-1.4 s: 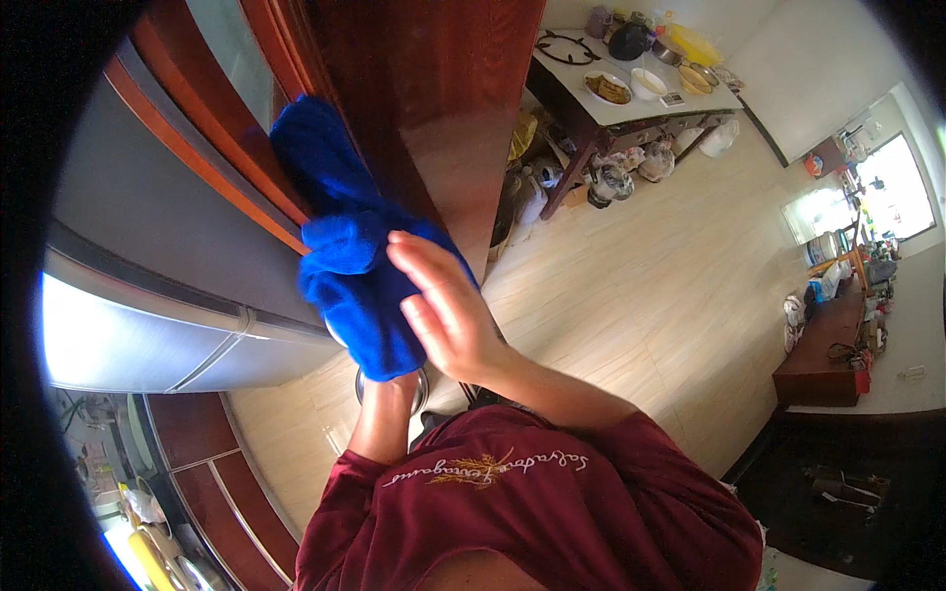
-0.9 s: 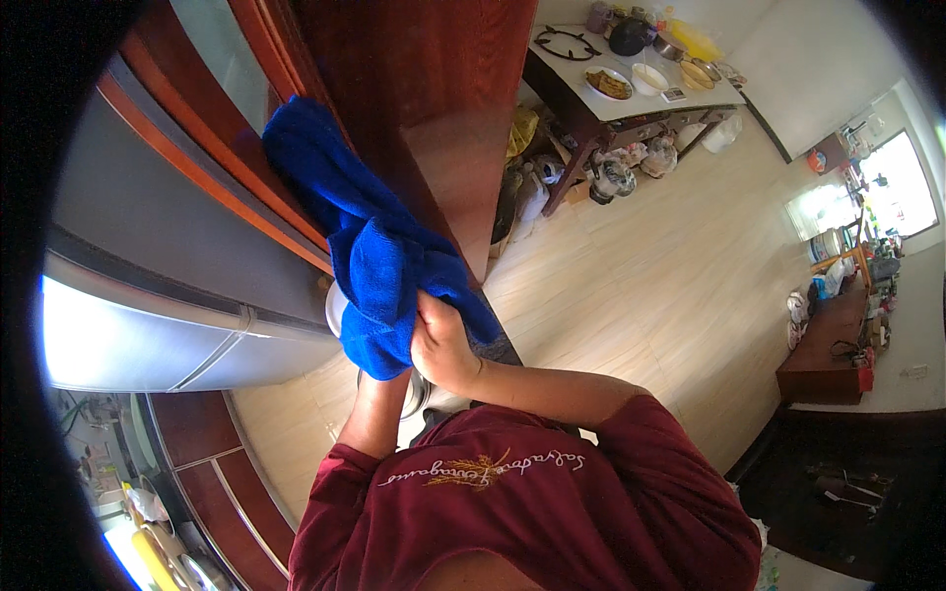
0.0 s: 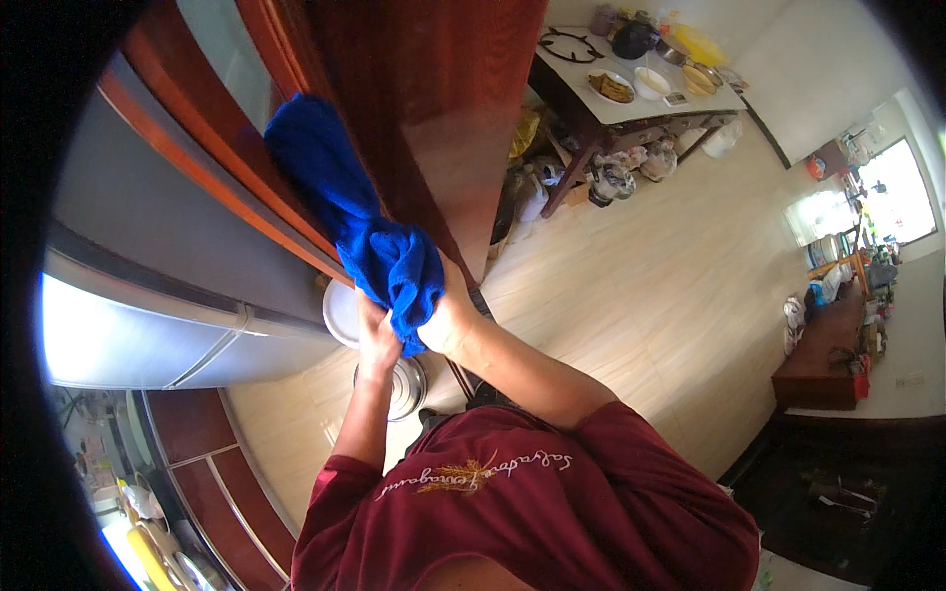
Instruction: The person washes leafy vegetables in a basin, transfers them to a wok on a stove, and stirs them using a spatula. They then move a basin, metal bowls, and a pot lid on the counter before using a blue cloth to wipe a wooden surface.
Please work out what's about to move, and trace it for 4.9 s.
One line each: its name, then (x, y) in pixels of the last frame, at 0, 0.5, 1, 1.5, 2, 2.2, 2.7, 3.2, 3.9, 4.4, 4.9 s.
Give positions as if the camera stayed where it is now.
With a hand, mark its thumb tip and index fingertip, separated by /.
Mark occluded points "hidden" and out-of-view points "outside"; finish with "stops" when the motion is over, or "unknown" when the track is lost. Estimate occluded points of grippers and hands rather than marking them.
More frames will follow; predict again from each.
blue cloth: (362, 229) (357, 254) (355, 238) (337, 246) (336, 241) (337, 236) (350, 233) (364, 237) (219, 507) (219, 507) hidden
left hand: (407, 295)/(378, 256) (410, 329)/(388, 285) (351, 298)/(375, 258) (360, 304)/(359, 280) (374, 307)/(398, 286) (382, 318)/(403, 303) (396, 349)/(395, 323) (416, 340)/(411, 311) (353, 520)/(356, 510) outside outside
right hand: (424, 243)/(394, 237) (377, 367)/(383, 328) (430, 243)/(379, 243) (364, 334)/(357, 300) (383, 308)/(392, 289) (396, 305)/(395, 309) (393, 323)/(386, 291) (429, 264)/(424, 259) (387, 444)/(384, 433) (334, 546)/(331, 537) (301, 570)/(302, 562)

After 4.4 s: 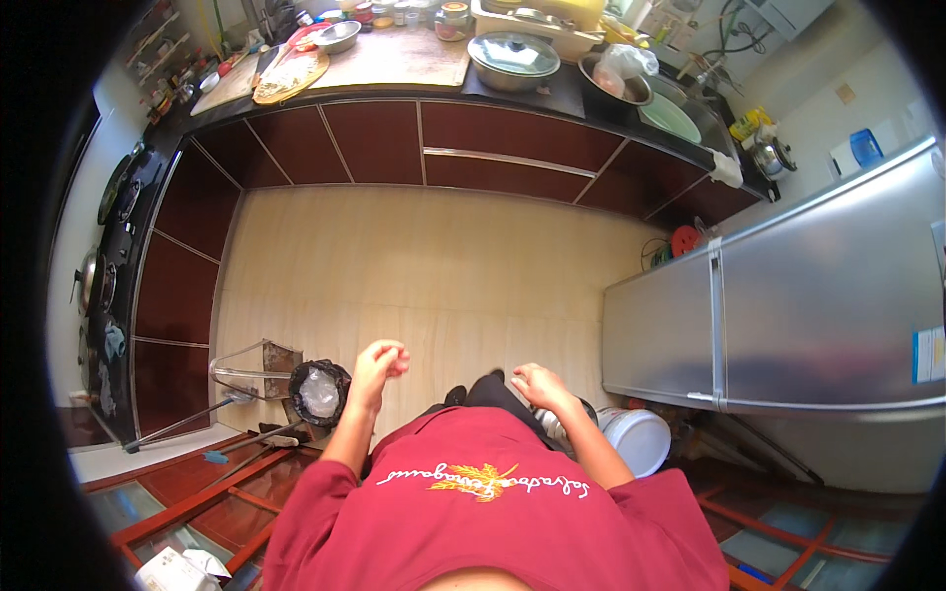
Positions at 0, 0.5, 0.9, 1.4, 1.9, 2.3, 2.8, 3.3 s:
orange carrot: hidden (622, 29) (622, 29) (622, 29) (622, 29) (626, 39) (629, 34) (639, 12)
left hand: (397, 350)/(403, 348) (403, 264)/(408, 265) (392, 206)/(396, 208) (384, 123)/(388, 127) (391, 106)/(394, 109) (458, 64)/(459, 68) (478, 47)/(479, 51) (504, 29)/(505, 32)
right hand: (514, 382)/(517, 374) (489, 280)/(491, 280) (481, 200)/(484, 199) (450, 159)/(454, 160) (596, 31)/(597, 32) (629, 48)/(634, 45) (631, 34)/(636, 41) (652, 7)/(657, 12)

